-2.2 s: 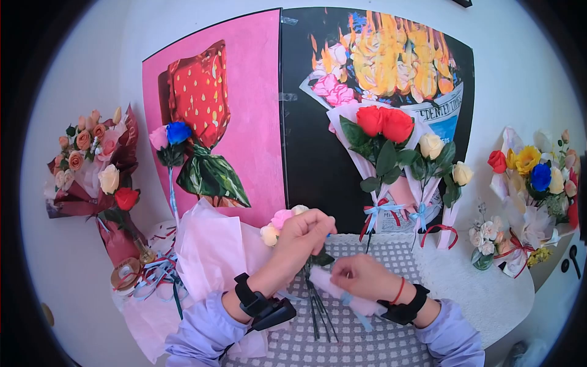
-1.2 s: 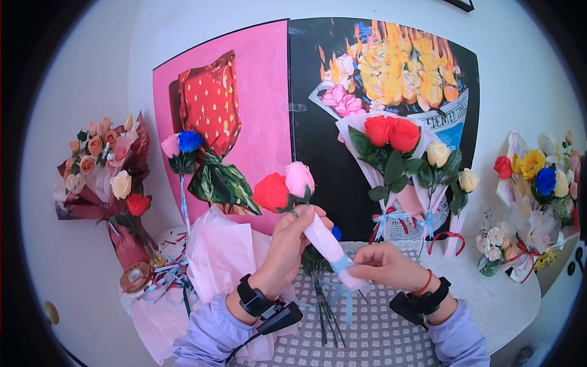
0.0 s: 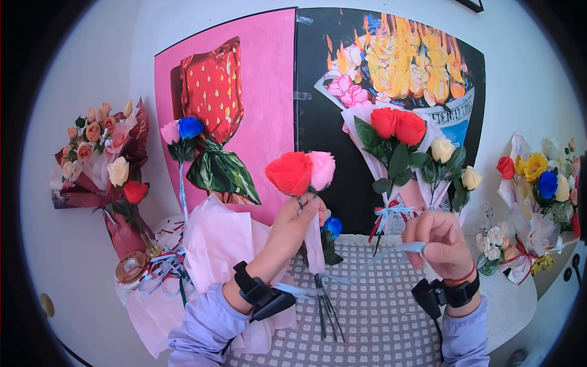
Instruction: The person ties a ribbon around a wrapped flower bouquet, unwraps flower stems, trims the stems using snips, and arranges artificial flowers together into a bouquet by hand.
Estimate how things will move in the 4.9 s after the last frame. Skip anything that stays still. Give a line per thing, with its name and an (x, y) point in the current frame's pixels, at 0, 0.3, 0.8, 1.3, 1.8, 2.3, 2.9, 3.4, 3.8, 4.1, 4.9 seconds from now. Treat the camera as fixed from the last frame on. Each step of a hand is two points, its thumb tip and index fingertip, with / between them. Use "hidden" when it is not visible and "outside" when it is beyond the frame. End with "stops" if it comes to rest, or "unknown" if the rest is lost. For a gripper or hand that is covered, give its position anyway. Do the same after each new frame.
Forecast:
red and pink rose pair: (301, 188) (292, 185) (300, 193) (221, 166) (270, 170) (307, 183) (237, 213) (303, 249) (341, 256) stops
folded pink paper sleeve: (315, 244) (318, 240) (343, 254) (361, 278) (404, 264) (422, 275) (441, 287) stops
light blue ribbon: (385, 254) (351, 293) stops
bunch of blue, cream and pink roses: (316, 254) (316, 254) (316, 254) (316, 254) (316, 254) (316, 254) (332, 246) (356, 229) (326, 248) (314, 243) (319, 240)
large crumpled pink wrapping paper: (224, 250) (224, 250) (224, 250) (224, 250) (224, 250) (224, 250) (224, 250) (224, 250) (224, 250) (242, 284) (254, 277)
left hand: (318, 198)/(323, 210) (310, 194)/(320, 203) (317, 196)/(332, 211) (234, 161)/(251, 167) (277, 172)/(295, 181) (329, 194)/(341, 198) (251, 226)/(263, 227) (303, 264)/(309, 259) (197, 295)/(230, 273) (221, 299)/(247, 289) (244, 291)/(263, 279)
right hand: (422, 256)/(421, 252) (388, 248)/(393, 234) (359, 255)/(361, 256) (370, 269)/(368, 272) (417, 254)/(416, 253) (408, 299)/(405, 289) (336, 290)/(334, 280) (390, 292)/(389, 264) (377, 309)/(375, 276) (374, 306)/(372, 273) (379, 303)/(377, 271)

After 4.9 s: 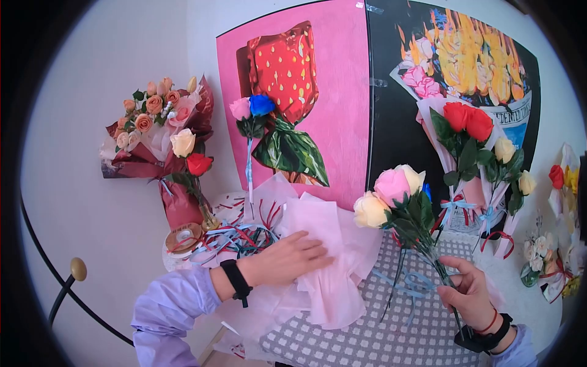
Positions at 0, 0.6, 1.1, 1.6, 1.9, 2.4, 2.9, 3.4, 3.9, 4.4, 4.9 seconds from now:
bunch of blue, cream and pink roses: (411, 217) (426, 197) (406, 208) (401, 203) (408, 190) (426, 161) (334, 113) (316, 105) (327, 107) (345, 113) (374, 128)
large crumpled pink wrapping paper: (326, 255) (293, 183) (262, 265) (265, 264) (276, 263) (254, 244) stops
yellow-handled snips: hidden (320, 268) hidden hidden hidden hidden hidden hidden (322, 253) (359, 240) (483, 268)
left hand: (308, 269)/(329, 259) (249, 189)/(265, 173) (254, 288)/(270, 265) (284, 275)/(282, 242) (287, 246)/(286, 209) (415, 198)/(426, 200) (344, 132)/(359, 129) (325, 124)/(350, 121) (332, 126)/(359, 124) (353, 138)/(369, 133) (373, 152)/(387, 148)
right hand: (440, 293)/(442, 261) (449, 282)/(454, 249) (438, 289)/(440, 256) (433, 288)/(435, 257) (424, 284)/(430, 246) (417, 268)/(429, 234) (430, 263)/(425, 262) (326, 302)/(315, 274) (318, 271)/(326, 268) (357, 252)/(355, 254) (475, 279)/(474, 272)

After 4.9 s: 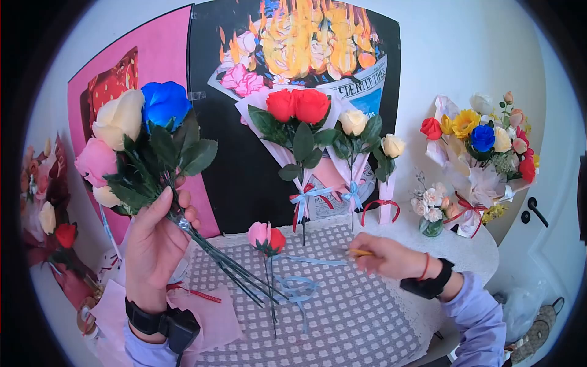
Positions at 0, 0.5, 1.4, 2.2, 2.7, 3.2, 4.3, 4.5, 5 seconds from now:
folded pink paper sleeve: (377, 262) (372, 262) (171, 263) hidden hidden hidden hidden hidden hidden
bunch of blue, cream and pink roses: (154, 163) (141, 165) (120, 165) (181, 178) (199, 192) (159, 187) (178, 192) (171, 191) (150, 183)
yellow-handled snips: (358, 252) (388, 251) (261, 228) (261, 257) (263, 236) (255, 245) (246, 238) (237, 236) (222, 253)
left hand: (162, 188)/(182, 175) (150, 186)/(172, 171) (139, 184)/(156, 173) (205, 207)/(210, 196) (238, 230)/(230, 200) (191, 204)/(194, 194) (212, 223)/(220, 207) (206, 223)/(208, 206) (182, 212)/(176, 191)
right hand: (356, 265)/(352, 257) (383, 264)/(387, 258) (265, 232)/(264, 248) (245, 269)/(250, 265) (251, 242)/(247, 264) (247, 251)/(245, 266) (243, 244)/(246, 254) (230, 241)/(237, 254) (382, 262)/(388, 258)

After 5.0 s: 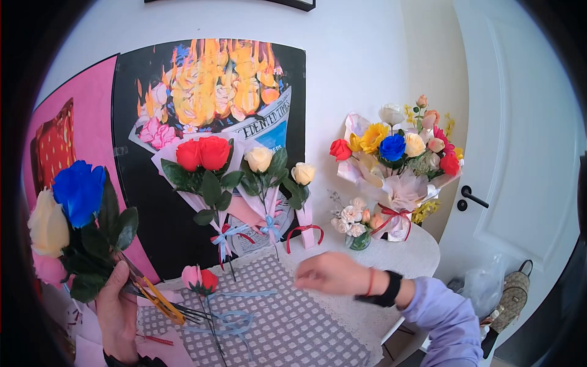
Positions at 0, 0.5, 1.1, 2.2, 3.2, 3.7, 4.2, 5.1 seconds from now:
red and pink rose pair: (201, 290) (201, 290) (201, 290) (201, 290) (201, 290) (201, 290) (201, 290) (163, 276)
bunch of blue, cream and pink roses: (90, 240) (100, 241) (103, 242) (99, 239) (91, 241) (89, 241) (94, 245) hidden
yellow-handled snips: (156, 296) (157, 293) (159, 293) (156, 293) (151, 293) (152, 293) (159, 298) (78, 281)
left hand: (118, 265)/(111, 246) (130, 265)/(124, 247) (129, 263)/(124, 248) (125, 262)/(121, 247) (118, 261)/(114, 245) (120, 262)/(116, 245) (128, 266)/(119, 249) (43, 247)/(47, 229)
right hand: (298, 286)/(306, 281) (370, 250)/(377, 240) (353, 251)/(367, 234) (346, 248)/(363, 236) (307, 287)/(312, 276) (275, 256)/(271, 256) (186, 351)/(173, 320) (178, 319)/(191, 326)

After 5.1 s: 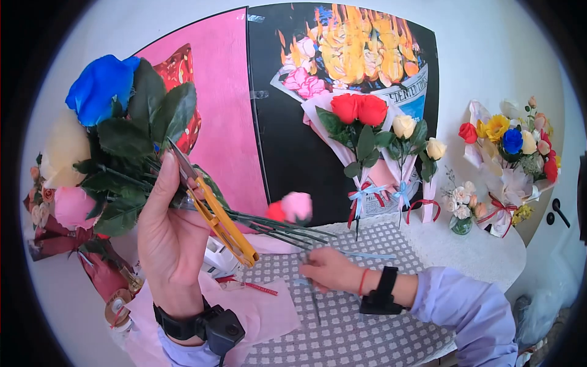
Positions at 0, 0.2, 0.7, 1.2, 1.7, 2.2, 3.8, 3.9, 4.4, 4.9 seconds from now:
red and pink rose pair: (293, 223) (251, 250) (266, 264) (266, 264) (266, 264) (266, 264) (266, 264) (268, 261) (226, 221) (251, 246)
folded pink paper sleeve: (268, 244) (268, 244) hidden hidden hidden (251, 217) (255, 254) (264, 263) (231, 235) (254, 249)
light blue ribbon: (353, 257) (353, 257) (353, 257) (353, 257) (353, 257) (353, 257) (281, 294) (287, 303) (259, 286) (287, 293)
bunch of blue, cream and pink roses: (119, 156) (105, 160) (133, 151) (153, 152) (152, 151) (146, 151) (77, 173) (76, 174) (59, 184) (73, 175)
yellow-handled snips: (215, 209) (200, 216) (219, 223) (232, 223) (231, 224) (236, 222) (160, 214) (155, 213) (134, 222) (144, 221)
flat folded pink paper sheet: (266, 310) (266, 310) (266, 310) (266, 310) (266, 310) (266, 310) (266, 310) (266, 310) (259, 294) (264, 292)
left hand: (165, 163)/(176, 145) (144, 170)/(154, 149) (172, 170)/(189, 150) (190, 173)/(202, 158) (191, 171)/(206, 161) (198, 175)/(207, 160) (112, 168)/(123, 146) (108, 169)/(117, 147) (89, 174)/(93, 152) (102, 174)/(110, 148)
right hand: (300, 269)/(310, 278) (264, 285)/(276, 294) (265, 247)/(267, 247) (264, 240)/(272, 239) (270, 242)/(274, 246) (269, 219)/(268, 219) (266, 273)/(262, 257) (280, 285)/(281, 265) (251, 258)/(242, 228) (274, 265)/(267, 248)

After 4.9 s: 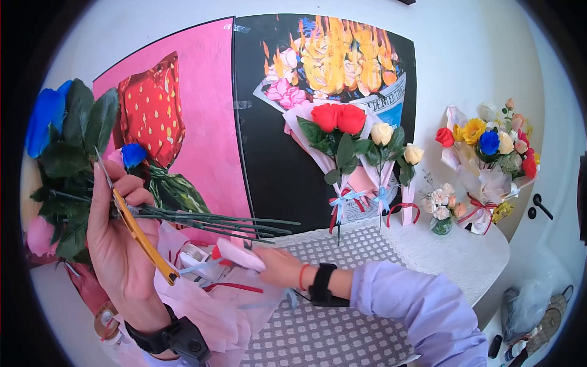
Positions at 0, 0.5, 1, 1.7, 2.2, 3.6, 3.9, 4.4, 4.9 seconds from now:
red and pink rose pair: (237, 254) (236, 255) (231, 250) (234, 252) (244, 252) (175, 286) stops
folded pink paper sleeve: (241, 255) (245, 252) (242, 251) (244, 248) (257, 252) (201, 279) (201, 279) (201, 279) hidden
light blue ribbon: (275, 298) (290, 298) (280, 296) (274, 297) (290, 304) (246, 334) (246, 334) (246, 334) hidden
bunch of blue, cream and pink roses: (66, 179) (79, 168) (85, 160) (79, 160) (73, 163) (61, 183) (57, 180) (55, 183) (65, 177)
flat folded pink paper sheet: (252, 298) (261, 288) (255, 287) (252, 282) (259, 285) (255, 282) (256, 275) (306, 255) (246, 313)
left hand: (96, 179)/(103, 154) (98, 192)/(108, 163) (101, 190)/(109, 163) (106, 192)/(117, 166) (103, 184)/(116, 157) (91, 180)/(102, 157) (96, 180)/(105, 159) (87, 180)/(98, 158) (99, 178)/(108, 156)
right hand: (260, 272)/(252, 256) (263, 266)/(254, 252) (256, 263)/(246, 252) (260, 258)/(256, 247) (257, 266)/(251, 254) (245, 267)/(248, 249) (244, 248)/(247, 244) (285, 209)/(279, 209) (235, 273)/(231, 263)

